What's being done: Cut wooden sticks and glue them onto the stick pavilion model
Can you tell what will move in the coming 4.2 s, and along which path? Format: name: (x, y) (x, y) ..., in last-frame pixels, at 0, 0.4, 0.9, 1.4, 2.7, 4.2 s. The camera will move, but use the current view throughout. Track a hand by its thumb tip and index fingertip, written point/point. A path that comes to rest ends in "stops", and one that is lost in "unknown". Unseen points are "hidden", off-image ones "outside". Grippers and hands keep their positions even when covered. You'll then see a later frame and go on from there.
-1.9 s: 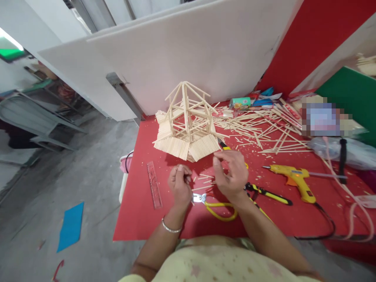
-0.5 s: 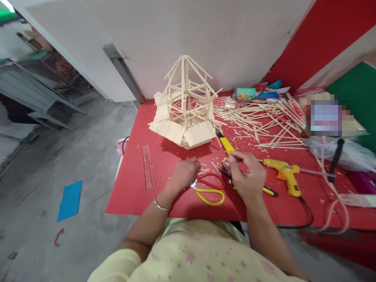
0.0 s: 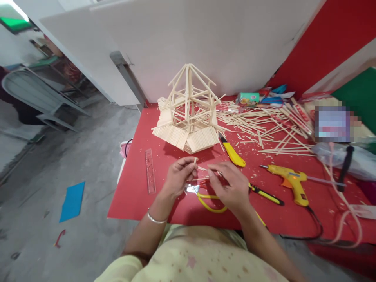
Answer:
short wooden stick: (203, 168) (197, 167) (195, 166) (196, 166) (190, 152) (190, 151)
left hand: (197, 164)/(195, 160) (188, 165)/(190, 166) (190, 166)/(191, 169) (197, 166)/(197, 171) (191, 148)/(188, 154) (189, 148)/(188, 154)
right hand: (211, 172)/(209, 168) (203, 169)/(201, 169) (202, 169)/(202, 171) (201, 168)/(199, 167) (196, 159)/(191, 154) (193, 158)/(196, 156)

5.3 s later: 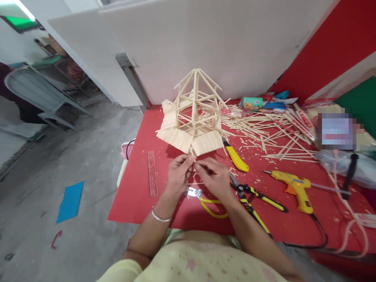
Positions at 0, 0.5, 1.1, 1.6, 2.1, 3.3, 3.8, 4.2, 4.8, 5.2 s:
scissors with yellow and red handles: (206, 200) (206, 200) (206, 200) (206, 200) (206, 200) (206, 200) (206, 200) (203, 199) (215, 202) (211, 199)
short wooden stick: (194, 157) (194, 156) (194, 154) (195, 155) (195, 155) (209, 170) (206, 168) (192, 168) (195, 177) (192, 177)
left hand: (194, 156)/(193, 160) (193, 154)/(191, 161) (194, 152)/(191, 160) (193, 152)/(191, 161) (194, 153)/(191, 161) (210, 172)/(208, 172) (209, 169)/(206, 170) (193, 170)/(193, 169) (195, 180)/(198, 181) (194, 181)/(199, 184)
right hand: (198, 166)/(194, 166) (198, 164)/(195, 167) (199, 162)/(195, 164) (198, 161)/(195, 164) (198, 161)/(195, 163) (249, 215)/(259, 193) (229, 169)/(227, 164) (220, 203)/(208, 185) (213, 207)/(214, 188) (211, 205)/(212, 188)

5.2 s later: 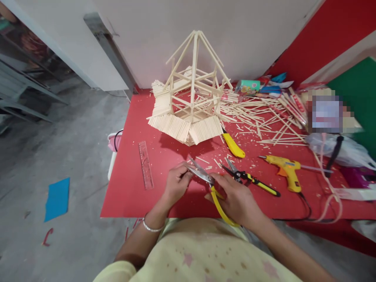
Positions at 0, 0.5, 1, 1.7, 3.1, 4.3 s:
left hand: (192, 171)/(197, 173) (193, 171)/(198, 176) (195, 170)/(198, 176) (190, 163)/(188, 163) (194, 169)/(194, 173) (194, 171)/(198, 172)
right hand: (210, 193)/(210, 176) (208, 193)/(209, 181) (209, 193)/(209, 179) (212, 190)/(213, 176) (207, 192)/(209, 179) (207, 192)/(208, 184)

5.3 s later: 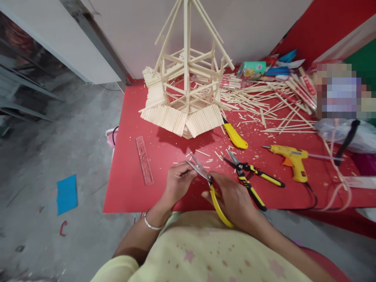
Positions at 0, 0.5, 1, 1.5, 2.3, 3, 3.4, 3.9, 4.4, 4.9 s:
scissors with yellow and red handles: (213, 188) (221, 192) (217, 188) (213, 186) (213, 188) (210, 185) (208, 184) (207, 182) stops
short wooden stick: (192, 166) (203, 170) (199, 166) (195, 167) (195, 168) (191, 165) (189, 164) (188, 163) (190, 163) (185, 156)
left hand: (198, 170)/(199, 174) (205, 170)/(206, 173) (202, 170)/(203, 175) (198, 169)/(198, 175) (194, 168)/(198, 172) (194, 166)/(196, 171) (191, 165)/(194, 171) (191, 164)/(193, 171) (191, 161)/(193, 166) (183, 155)/(183, 159)
right hand: (206, 189)/(208, 179) (213, 191)/(218, 184) (209, 189)/(215, 183) (205, 186)/(210, 180) (206, 187)/(211, 182) (202, 185)/(207, 176) (200, 184)/(205, 175) (200, 184)/(205, 173) (202, 181)/(206, 176) (203, 182)/(207, 171)

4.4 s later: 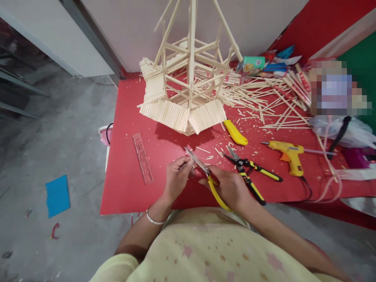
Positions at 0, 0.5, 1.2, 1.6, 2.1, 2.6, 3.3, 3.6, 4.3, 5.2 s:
short wooden stick: (192, 161) (187, 153) (184, 154) (184, 154) (186, 155) (188, 153) (197, 147) (195, 140) (189, 129) (190, 129)
left hand: (194, 159)/(195, 163) (185, 152)/(184, 157) (187, 155)/(185, 158) (189, 154)/(187, 156) (191, 155)/(189, 157) (188, 153)/(185, 157) (199, 142)/(193, 148) (198, 138)/(194, 141) (191, 127)/(186, 141) (193, 128)/(187, 140)
right hand: (205, 179)/(208, 173) (205, 180)/(209, 169) (200, 177)/(204, 167) (202, 176)/(205, 165) (203, 174)/(206, 169) (212, 177)/(212, 164) (203, 155)/(200, 150) (201, 151)/(201, 144) (198, 142)/(197, 134) (199, 142)/(197, 132)

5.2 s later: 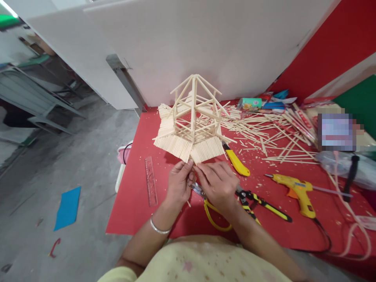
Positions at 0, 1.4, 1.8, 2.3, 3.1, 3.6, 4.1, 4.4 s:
yellow hot glue gun: (297, 189) (312, 186) (253, 155) (224, 147) (226, 148) (224, 148) (228, 151) (228, 153)
short wooden stick: (192, 161) (192, 169) (193, 164) (192, 160) stops
left hand: (194, 161)/(189, 169) (195, 175)/(194, 174) (196, 171)/(194, 170) (195, 167)/(193, 169) stops
right hand: (200, 172)/(197, 164) (298, 190)/(312, 199) (234, 163)/(255, 166) (226, 157)/(235, 150) (226, 156)/(235, 149) (225, 157)/(234, 149) (228, 159)/(238, 156) (229, 162)/(239, 158)

